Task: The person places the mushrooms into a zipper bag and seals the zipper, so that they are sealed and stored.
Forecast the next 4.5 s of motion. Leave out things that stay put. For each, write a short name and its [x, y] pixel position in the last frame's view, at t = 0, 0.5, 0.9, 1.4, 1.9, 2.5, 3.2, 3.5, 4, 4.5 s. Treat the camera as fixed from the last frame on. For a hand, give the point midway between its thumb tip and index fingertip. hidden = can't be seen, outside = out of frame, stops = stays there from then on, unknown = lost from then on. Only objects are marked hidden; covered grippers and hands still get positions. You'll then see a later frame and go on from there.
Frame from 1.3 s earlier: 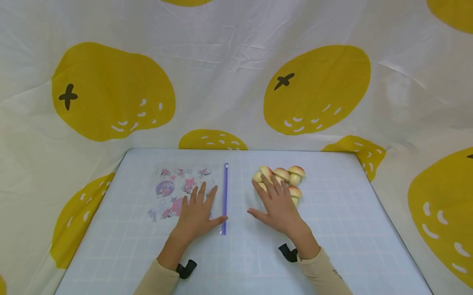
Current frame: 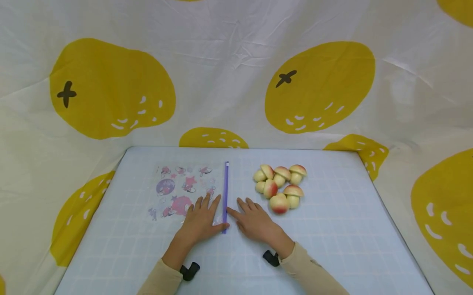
left hand: [223, 212] [225, 212] [220, 213] [216, 207] [212, 204] stops
right hand: [231, 218] [230, 217] [229, 217] [230, 217] [230, 217] [229, 217] [232, 210] [239, 204] [260, 192] [289, 181]

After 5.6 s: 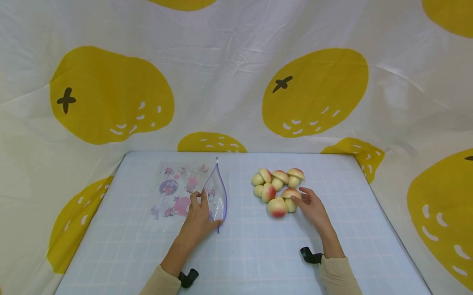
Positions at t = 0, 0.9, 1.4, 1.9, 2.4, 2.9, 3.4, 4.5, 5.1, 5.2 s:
cream toy mushroom with red cap: [291, 199] [296, 196] [283, 187] [256, 182] [229, 185] [222, 189] [216, 199] stops
right hand: [296, 193] [300, 191] [289, 183] [260, 178] [231, 182] [223, 183] [225, 185] [254, 187] [276, 192] [280, 194]

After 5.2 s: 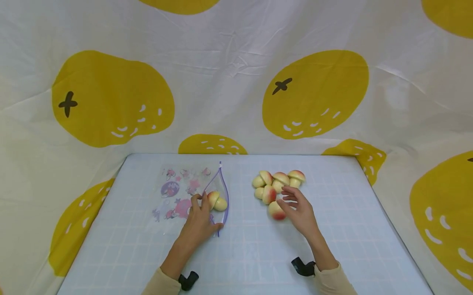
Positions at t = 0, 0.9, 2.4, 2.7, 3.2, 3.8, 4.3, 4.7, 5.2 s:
cream toy mushroom with red cap: [277, 211] [278, 209] [230, 208] [225, 207] [215, 195] stops
right hand: [280, 196] [281, 208] [231, 208] [227, 206] [224, 194] [232, 196] [242, 196] [248, 194] [271, 189]

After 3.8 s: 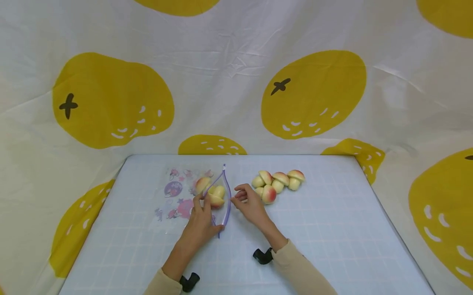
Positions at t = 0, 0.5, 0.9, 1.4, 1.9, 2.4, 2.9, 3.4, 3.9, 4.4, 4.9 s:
cream toy mushroom with red cap: [295, 179] [295, 179] [295, 179] [295, 179] [295, 179] [295, 179] [294, 180] [294, 179] [295, 179] [296, 175] [273, 182]
right hand: [232, 196] [241, 196] [248, 194] [270, 189] [297, 179] [305, 174] [301, 174] [300, 175] [303, 174] [304, 171] [278, 177]

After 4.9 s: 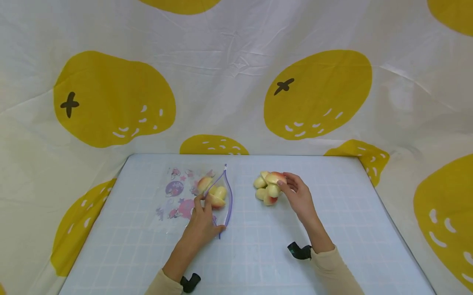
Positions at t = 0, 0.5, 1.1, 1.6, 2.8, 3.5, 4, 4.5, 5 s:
cream toy mushroom with red cap: [275, 184] [245, 195] [228, 202] [224, 200] [217, 197] stops
right hand: [280, 179] [248, 191] [230, 197] [228, 196] [240, 198] [263, 190] [283, 180] [293, 174] [288, 178]

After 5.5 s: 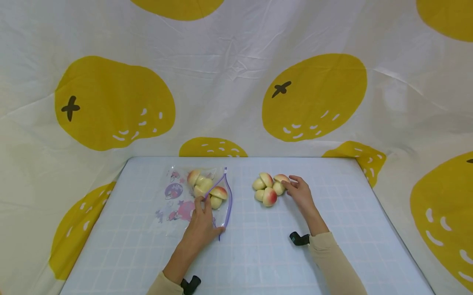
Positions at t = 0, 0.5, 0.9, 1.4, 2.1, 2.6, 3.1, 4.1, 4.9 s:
cream toy mushroom with red cap: [280, 184] [287, 178] [282, 177] [260, 186] [236, 199] [230, 200] [223, 200] [218, 200] [214, 197]
right hand: [287, 180] [294, 174] [289, 174] [265, 181] [240, 195] [233, 195] [227, 194] stops

